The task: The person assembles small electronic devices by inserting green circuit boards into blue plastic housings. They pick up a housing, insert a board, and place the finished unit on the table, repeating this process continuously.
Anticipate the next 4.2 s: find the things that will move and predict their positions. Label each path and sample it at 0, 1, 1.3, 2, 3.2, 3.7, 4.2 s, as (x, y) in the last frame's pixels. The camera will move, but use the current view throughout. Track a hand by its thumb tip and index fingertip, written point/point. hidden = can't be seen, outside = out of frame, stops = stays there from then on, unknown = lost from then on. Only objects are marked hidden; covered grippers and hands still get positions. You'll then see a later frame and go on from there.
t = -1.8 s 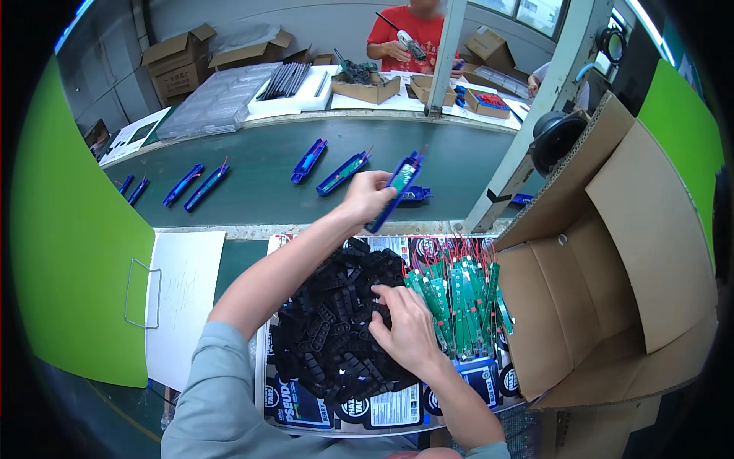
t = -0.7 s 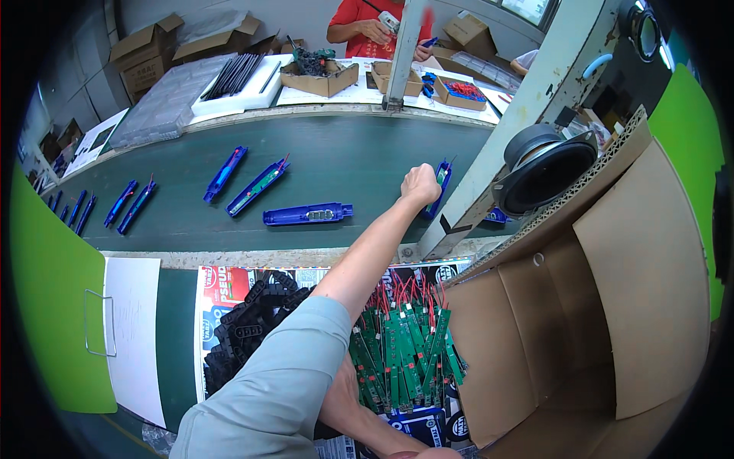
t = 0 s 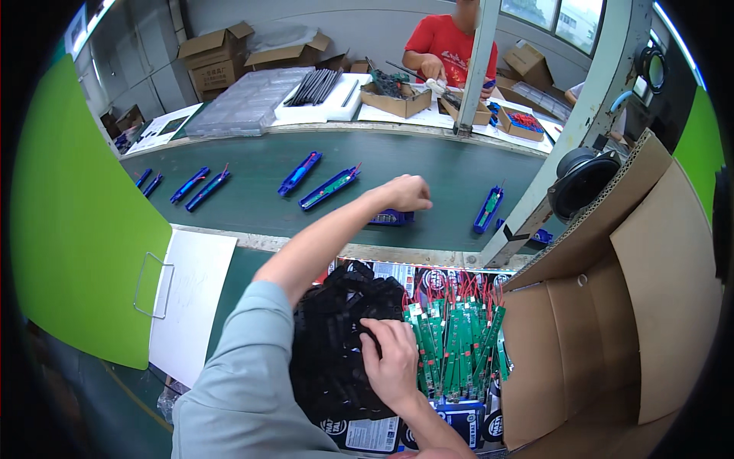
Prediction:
blue plastic housing: (388, 216) (385, 285) (402, 303) (411, 324) (385, 308) (395, 312) (397, 312)
black rubber button strip: hidden (418, 314) (435, 319) (428, 324) (409, 297) (417, 299) (417, 301)
green circuit board with red wire: hidden hidden hidden hidden (497, 348) (408, 337) (409, 330)
left hand: (428, 207)/(423, 198) (382, 285)/(383, 275) (393, 319)/(409, 295) (394, 327)/(406, 312) (401, 307)/(413, 300) (399, 299)/(421, 289) (399, 302)/(422, 291)
right hand: (365, 336)/(365, 322) (424, 320)/(436, 308) (441, 321)/(452, 312) (425, 321)/(465, 305) (515, 341)/(541, 318) (434, 331)/(453, 315) (432, 332)/(451, 317)

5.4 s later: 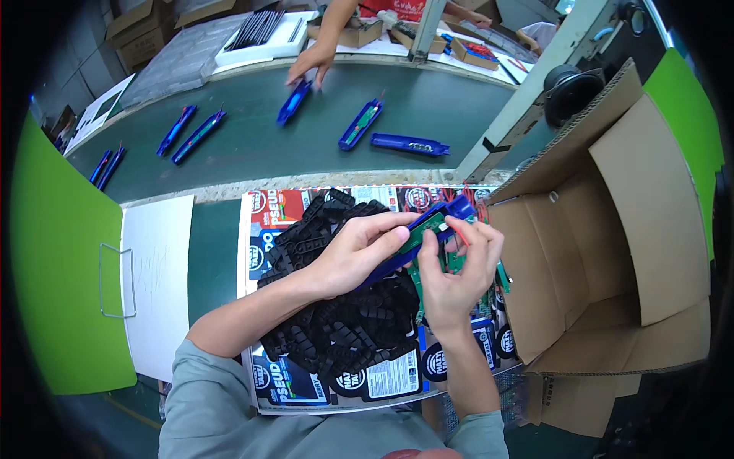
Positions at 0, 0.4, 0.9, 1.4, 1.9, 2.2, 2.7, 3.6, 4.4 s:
blue plastic housing: (419, 235) (431, 241) (439, 242) (342, 370) (403, 123) (436, 122) (471, 120) (458, 117) (414, 124)
blue plastic housing: (409, 145) (409, 145) (409, 145) (409, 145) (409, 145) (409, 145) (409, 145) (409, 145) (313, 165)
green circuit board with red wire: (417, 234) (430, 241) (439, 242) (344, 359) (407, 116) (441, 117) (475, 114) (461, 115) (415, 123)
left hand: (407, 233)/(424, 221) (407, 248)/(421, 223) (403, 243)/(416, 220) (350, 161)/(355, 133) (364, 123)/(370, 108) (397, 132)/(397, 121) (461, 130)/(455, 122) (439, 130)/(435, 121) (331, 162)/(333, 151)
right hand: (426, 238)/(450, 218) (424, 231)/(440, 220) (423, 228)/(438, 212) (364, 263)/(365, 243) (351, 270)/(354, 252) (361, 264)/(368, 243) (358, 277)/(359, 264) (363, 274)/(356, 245) (392, 254)/(400, 239)

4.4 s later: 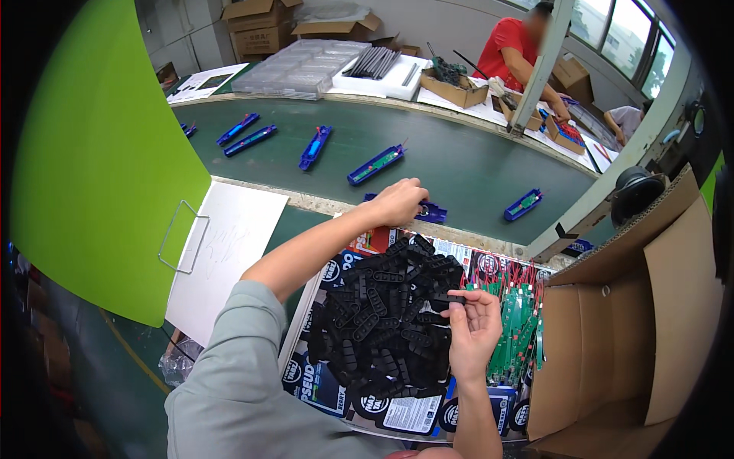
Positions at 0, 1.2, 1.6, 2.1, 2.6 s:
blue plastic housing: (417, 210) (486, 256) (486, 270) (489, 289) (486, 298)
black rubber button strip: (450, 298) (487, 295) (484, 302) (489, 305) (481, 306)
left hand: (418, 210)/(423, 201) (444, 268)/(476, 248) (447, 281)/(477, 261) (455, 301)/(484, 283) (460, 310)/(471, 293)
right hand: (452, 305)/(463, 294) (492, 304)/(506, 296) (492, 309)/(505, 302) (494, 313)/(509, 309) (487, 308)/(517, 299)

